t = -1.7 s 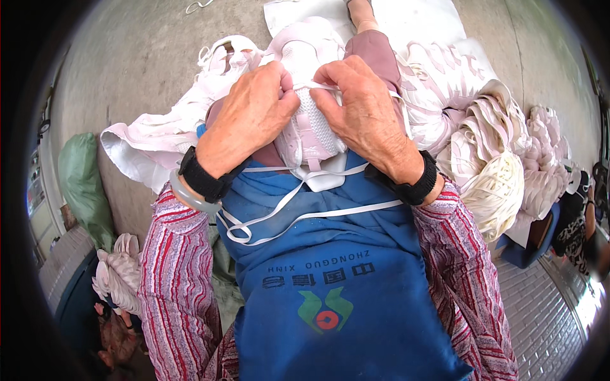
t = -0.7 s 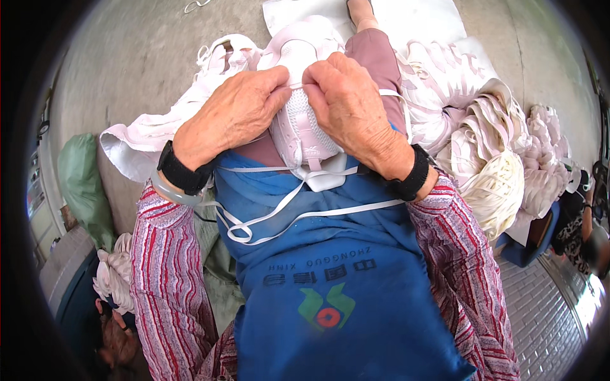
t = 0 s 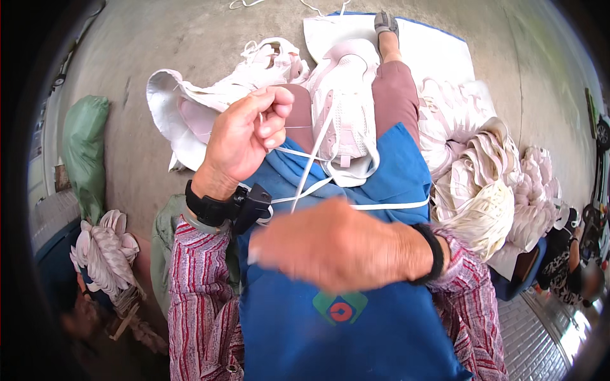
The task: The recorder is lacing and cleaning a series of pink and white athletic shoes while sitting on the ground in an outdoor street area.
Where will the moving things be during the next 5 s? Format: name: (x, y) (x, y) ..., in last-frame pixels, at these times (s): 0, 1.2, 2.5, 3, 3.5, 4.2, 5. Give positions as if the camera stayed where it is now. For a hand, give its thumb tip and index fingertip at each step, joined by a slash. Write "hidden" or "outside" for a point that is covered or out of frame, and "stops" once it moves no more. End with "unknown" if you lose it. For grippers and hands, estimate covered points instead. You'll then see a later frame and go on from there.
white shoelace: (313, 160) (406, 142) (496, 211) (508, 228) (523, 254) (340, 92) (343, 92)
left hand: (266, 92)/(290, 97) (302, 123)/(313, 121) outside unknown
right hand: (291, 231)/(264, 227) (500, 160)/(476, 158) unknown

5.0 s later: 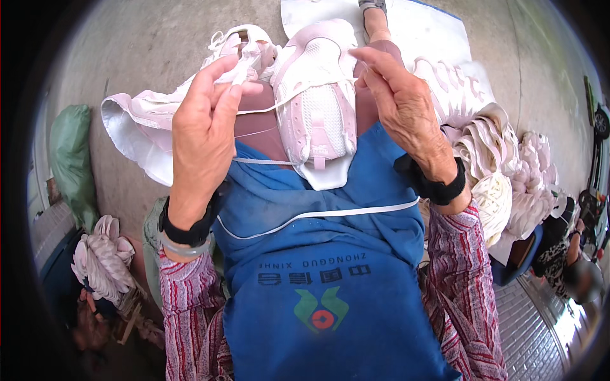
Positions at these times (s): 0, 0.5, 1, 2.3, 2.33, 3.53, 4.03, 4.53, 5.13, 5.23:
pink and white shoe upper: (316, 103) (316, 103) (314, 104) (317, 102) (317, 102) (331, 101) (334, 105) (335, 107) stops
white shoelace: (310, 89) (308, 88) (303, 87) (316, 81) (317, 80) (330, 78) (339, 83) stops
left hand: (241, 91)/(246, 72) (282, 126)/(279, 128) (281, 100)/(276, 107) (297, 77)/(283, 79) (295, 78)/(282, 79) (325, 93)/(306, 83) (325, 104)/(313, 92) (326, 104)/(320, 93) stops
right hand: (365, 80)/(359, 71) (359, 86)/(357, 81) (355, 83)/(358, 82) (340, 79)/(349, 80) (340, 81)/(349, 80) (350, 95)/(349, 84) (356, 105)/(358, 95) (348, 111)/(343, 89) (348, 101)/(346, 89) (351, 107)/(347, 95)

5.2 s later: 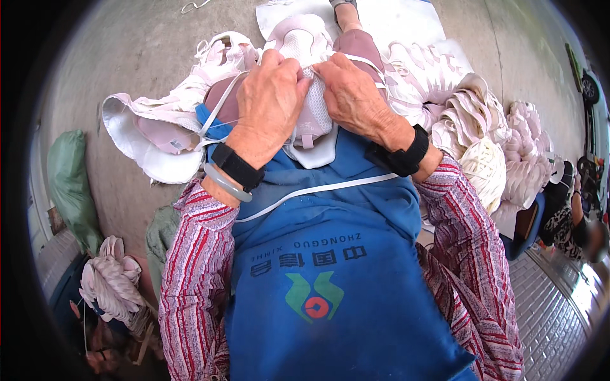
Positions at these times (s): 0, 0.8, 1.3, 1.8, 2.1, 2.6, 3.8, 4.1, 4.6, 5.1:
pink and white shoe upper: (314, 90) (310, 90) (312, 90) (298, 92) (298, 82) (287, 88) (282, 80) (280, 86) (284, 91) (296, 89)
white shoelace: (310, 69) (307, 71) (310, 70) (287, 75) (326, 60) (311, 62) (298, 65) (281, 75) (278, 76) (258, 79)
left hand: (306, 83)/(296, 76) (300, 81)/(294, 76) (310, 76)/(298, 71) (288, 87)/(281, 79) (289, 111)/(276, 80) (271, 72)/(272, 66) (285, 105)/(262, 67) (269, 91)/(263, 67) (280, 105)/(268, 76) (283, 148)/(278, 102)
right hand: (327, 87)/(322, 76) (323, 85)/(314, 69) (326, 85)/(316, 67) (303, 80)/(296, 66) (260, 166)/(255, 163) (299, 88)/(305, 80) (280, 83)/(285, 77) (275, 82)/(282, 75) (288, 86)/(294, 81) (309, 39)/(303, 44)

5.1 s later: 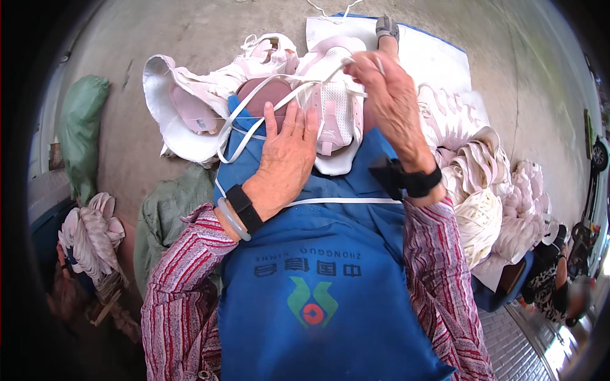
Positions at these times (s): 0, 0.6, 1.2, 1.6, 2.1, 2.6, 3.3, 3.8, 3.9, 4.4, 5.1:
white shoelace: (305, 86) (417, 152) (357, 171) (345, 158) (322, 158) (326, 155) (317, 159) (333, 156) (335, 153) (328, 130) (319, 125)
left hand: (304, 155)/(312, 111) (344, 107)/(355, 136) (369, 241)/(370, 243) (312, 91)/(306, 93) (304, 81)/(299, 85) (310, 86)/(315, 90) (327, 108)/(331, 131) (333, 133)/(329, 143) (334, 132)/(332, 141) (327, 130)/(325, 146) (318, 130)/(317, 148)

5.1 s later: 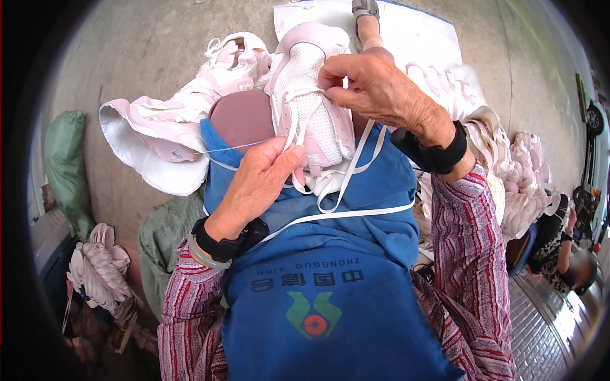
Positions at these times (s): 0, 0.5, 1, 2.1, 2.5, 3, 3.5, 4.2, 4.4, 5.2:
white shoelace: (300, 143) (291, 154) (277, 156) (296, 157) (264, 106) (171, 123) (530, 65) hidden hidden hidden
left hand: (301, 149)/(302, 166) (293, 164)/(294, 182) (244, 133)/(271, 152) (139, 105)/(171, 162) (66, 203)/(184, 289) unknown
right hand: (329, 89)/(327, 82) (343, 102)/(340, 97) (353, 137)/(359, 123) (448, 188)/(426, 182) (300, 109)/(292, 78) (325, 95)/(303, 76) unknown

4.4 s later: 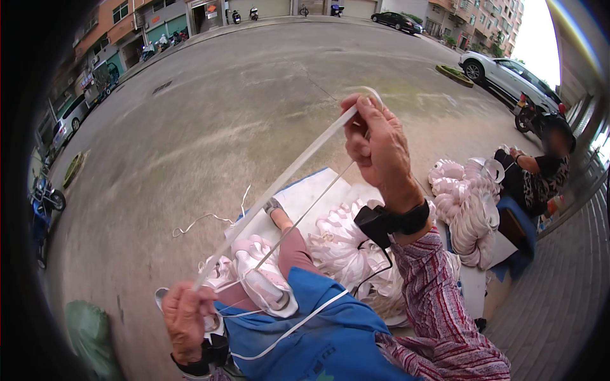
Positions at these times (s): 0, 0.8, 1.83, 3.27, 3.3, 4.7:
white shoelace: (295, 164) (83, 304) (67, 266) (250, 312) (250, 313) (248, 294)

